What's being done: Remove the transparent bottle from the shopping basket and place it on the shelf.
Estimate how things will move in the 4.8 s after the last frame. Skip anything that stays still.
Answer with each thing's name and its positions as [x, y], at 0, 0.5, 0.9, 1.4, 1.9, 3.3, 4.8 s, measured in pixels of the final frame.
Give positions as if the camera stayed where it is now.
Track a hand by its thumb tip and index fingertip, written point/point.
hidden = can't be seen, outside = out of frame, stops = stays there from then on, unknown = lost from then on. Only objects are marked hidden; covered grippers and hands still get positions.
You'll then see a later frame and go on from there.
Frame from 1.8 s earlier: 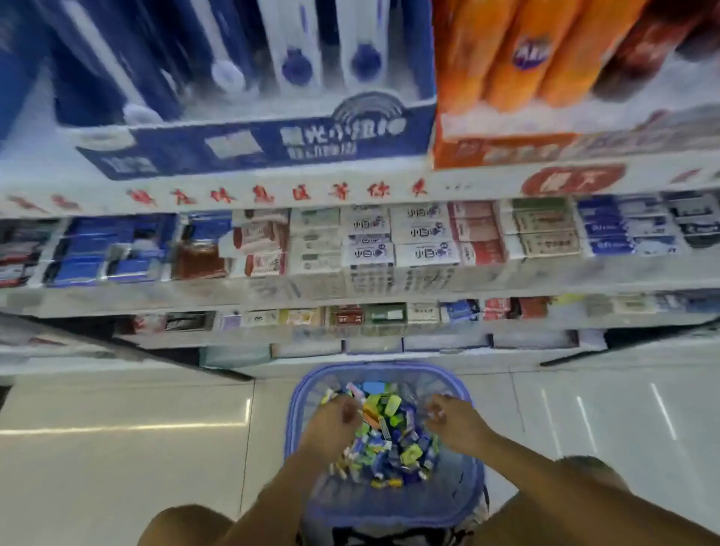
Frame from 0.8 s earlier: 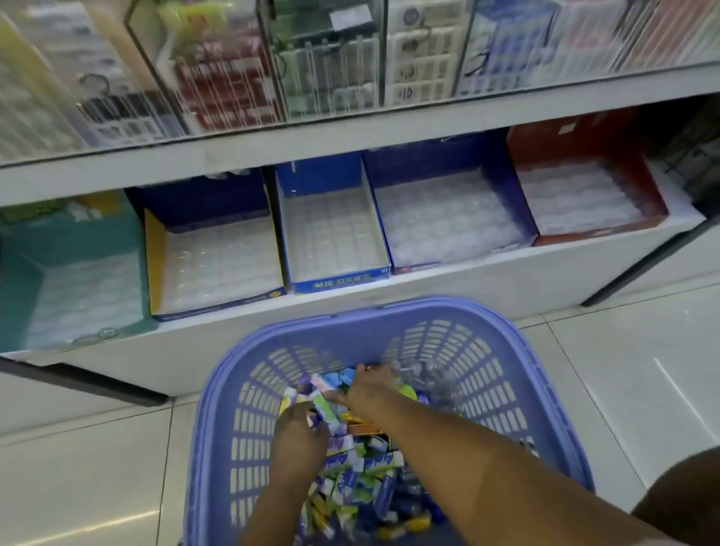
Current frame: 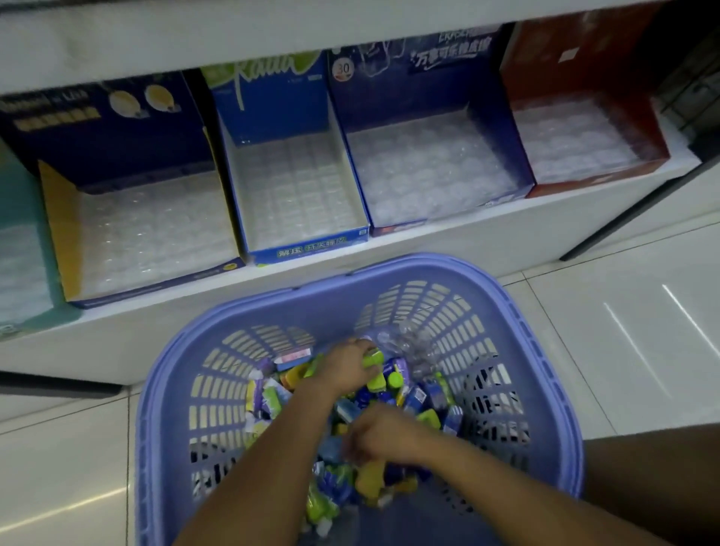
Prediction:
small transparent bottle: hidden hidden hidden hidden hidden [601, 169] [537, 119]
small transparent bottle: hidden hidden hidden hidden hidden [468, 248] [537, 95]
left hand: [378, 365]/[371, 344] [408, 381]/[394, 364] [387, 389]/[373, 398] [379, 419]/[372, 400] [376, 435]/[350, 419] [469, 268]/[466, 230] [535, 101]/[541, 63]
right hand: [358, 440]/[349, 441] [415, 391]/[417, 377] [394, 377]/[406, 375] [377, 454]/[375, 414] [386, 432]/[390, 429] [616, 109]/[568, 141] [540, 120]/[540, 126]

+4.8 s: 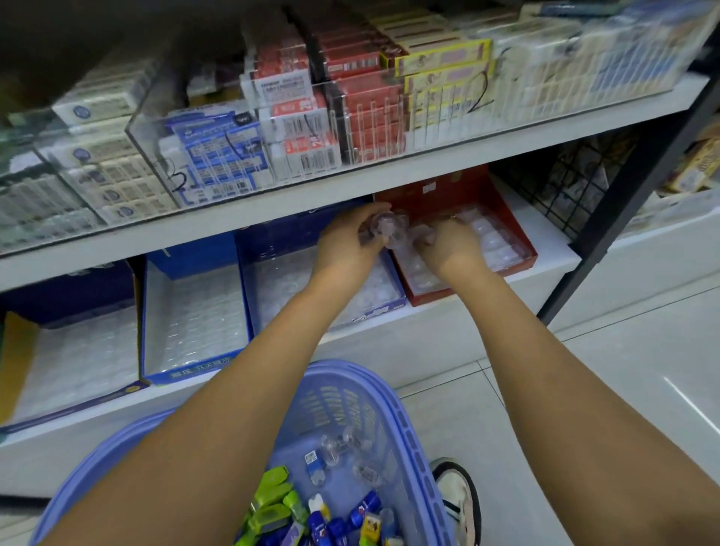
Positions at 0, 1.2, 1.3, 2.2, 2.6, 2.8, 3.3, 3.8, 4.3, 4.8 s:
small transparent bottle: [421, 235] [399, 223] stops
small transparent bottle: [388, 227] [407, 238] stops
small transparent bottle: hidden hidden hidden hidden [315, 411] [362, 332] [441, 202] [421, 209] [428, 212] [427, 219]
small transparent bottle: hidden hidden hidden [311, 447] [272, 408] [298, 370] [360, 319] [350, 293] [390, 277] [403, 250]
left hand: [384, 233]/[386, 205] [302, 446]/[310, 442] [308, 463]/[315, 447] [307, 442]/[312, 451] [266, 420]/[276, 395] [299, 386]/[302, 354] [350, 317]/[353, 300] [355, 292]/[347, 274] [394, 280]/[386, 251] [404, 255]/[395, 224]
right hand: [420, 237]/[428, 239] [329, 449]/[332, 446] [334, 459]/[336, 450] [326, 456]/[336, 461] [326, 431]/[312, 402] [384, 314]/[363, 316] [439, 210]/[438, 200] [439, 211]/[422, 193] [438, 216]/[426, 192] [444, 221]/[421, 201]

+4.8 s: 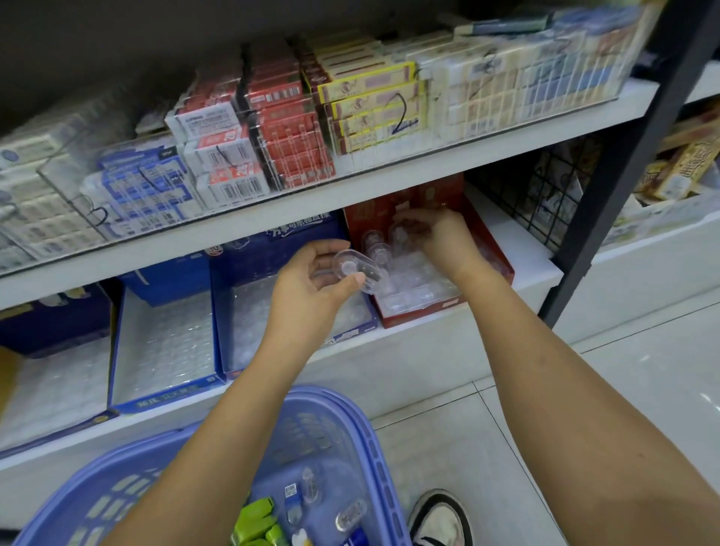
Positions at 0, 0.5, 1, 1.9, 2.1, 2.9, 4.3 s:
small transparent bottle: [361, 271] [397, 219] [420, 221] [425, 227] stops
small transparent bottle: [309, 485] [309, 485] [309, 485] [309, 485] [311, 484] [316, 480] [395, 233]
small transparent bottle: [351, 514] [351, 514] [351, 514] [351, 514] hidden hidden [450, 229]
left hand: [363, 276]/[351, 245] [398, 221]/[389, 195] [418, 220]/[420, 204] [325, 345]/[316, 374] [293, 473]/[291, 491] [317, 487]/[304, 465] [390, 233]/[394, 200]
right hand: [418, 239]/[394, 220] [454, 245]/[449, 231] [444, 256]/[456, 253] [349, 346]/[367, 342] [300, 474]/[312, 468] [337, 490]/[344, 487] [443, 222]/[450, 206]

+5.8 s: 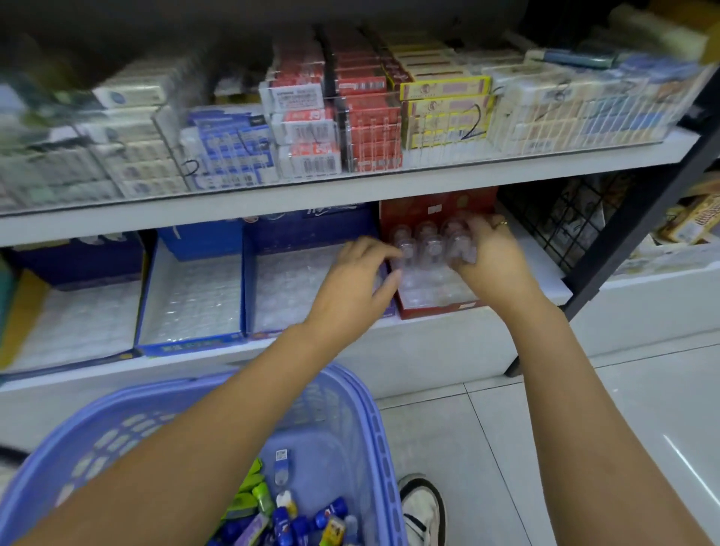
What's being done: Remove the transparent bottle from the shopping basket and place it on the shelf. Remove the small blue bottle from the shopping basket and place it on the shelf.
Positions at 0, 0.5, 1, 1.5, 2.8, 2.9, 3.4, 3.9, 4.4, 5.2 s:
small blue bottle: hidden [308, 526] [295, 490] [283, 456] [356, 238] [355, 241] [347, 239] stops
small blue bottle: hidden hidden hidden [275, 467] [322, 296] [322, 295] [323, 295] [327, 262] [341, 239] [330, 241]
left hand: [395, 272]/[398, 257] [259, 514]/[276, 498] [271, 529]/[287, 504] [264, 487]/[268, 460] [320, 308]/[309, 293] [321, 308]/[309, 294] [323, 308]/[310, 292] [317, 307]/[310, 287] [313, 312]/[320, 299] [244, 504]/[239, 509]
right hand: [453, 259]/[454, 227] [289, 478]/[297, 468] [323, 516]/[332, 509] [269, 452]/[277, 441] [347, 222]/[361, 208] [349, 229]/[361, 217] [342, 227]/[357, 227] [325, 256]/[328, 244] [335, 236]/[335, 222] [287, 480]/[303, 468]

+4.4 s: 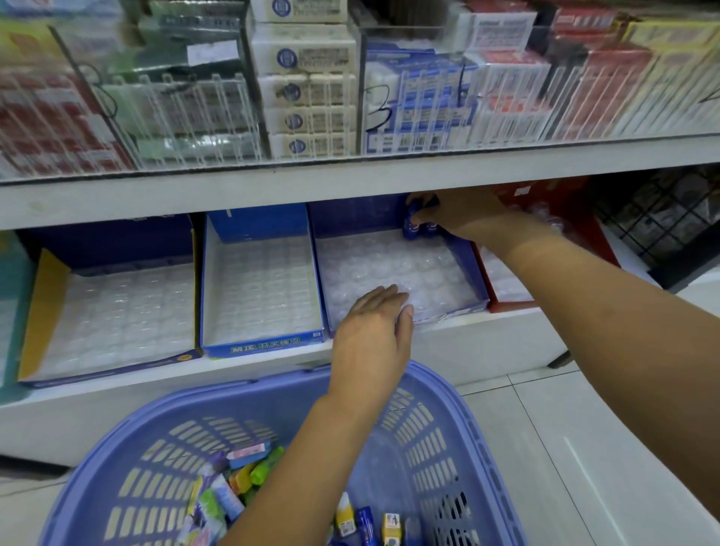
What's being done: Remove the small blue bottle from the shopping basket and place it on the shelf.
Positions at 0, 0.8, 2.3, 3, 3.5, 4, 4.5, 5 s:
small blue bottle: hidden hidden [395, 366] [423, 271] [402, 244] [396, 234] [392, 226] [393, 223]
small blue bottle: hidden hidden [346, 442] [377, 278] [374, 254] [376, 262] stops
left hand: [406, 304]/[405, 289] [312, 511]/[304, 516] [345, 431]/[350, 441] [421, 287]/[408, 271] [407, 258]/[389, 246] [383, 259]/[374, 256] [384, 258]/[379, 262] [382, 247]/[387, 247]
right hand: [412, 218]/[407, 201] [367, 486]/[377, 471] [403, 353]/[398, 347] [422, 236]/[429, 248] [403, 232]/[413, 224] unknown

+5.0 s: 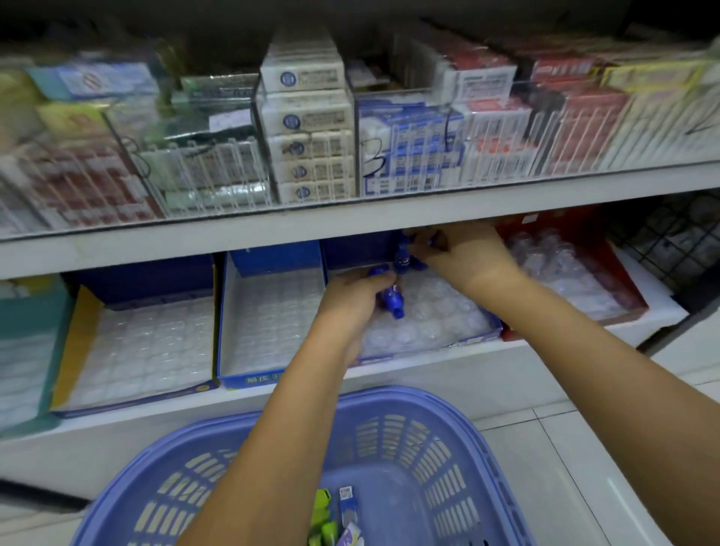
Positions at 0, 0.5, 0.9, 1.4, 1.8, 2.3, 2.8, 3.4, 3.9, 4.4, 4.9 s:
small blue bottle: [390, 295] [437, 276] [436, 270] [448, 258] stops
small blue bottle: hidden hidden hidden hidden hidden hidden hidden outside [354, 448] [426, 343] [430, 255]
small blue bottle: hidden hidden hidden hidden hidden hidden hidden [237, 543] [286, 476] [381, 375] [387, 310]
left hand: [391, 277]/[396, 277] [419, 277]/[425, 278] [442, 287]/[430, 262] [432, 326]/[418, 293] [430, 327]/[416, 295] [356, 456]/[340, 479] outside [257, 543]/[252, 545] [319, 463]/[331, 455] [409, 349]/[424, 357] [399, 302]/[401, 311]
right hand: [416, 243]/[410, 236] [450, 277]/[448, 252] [449, 247]/[454, 242] [447, 242]/[458, 241] [442, 254]/[460, 248] [380, 443]/[396, 435] outside outside [344, 457]/[333, 445] [437, 328]/[431, 325] [429, 245]/[433, 235]

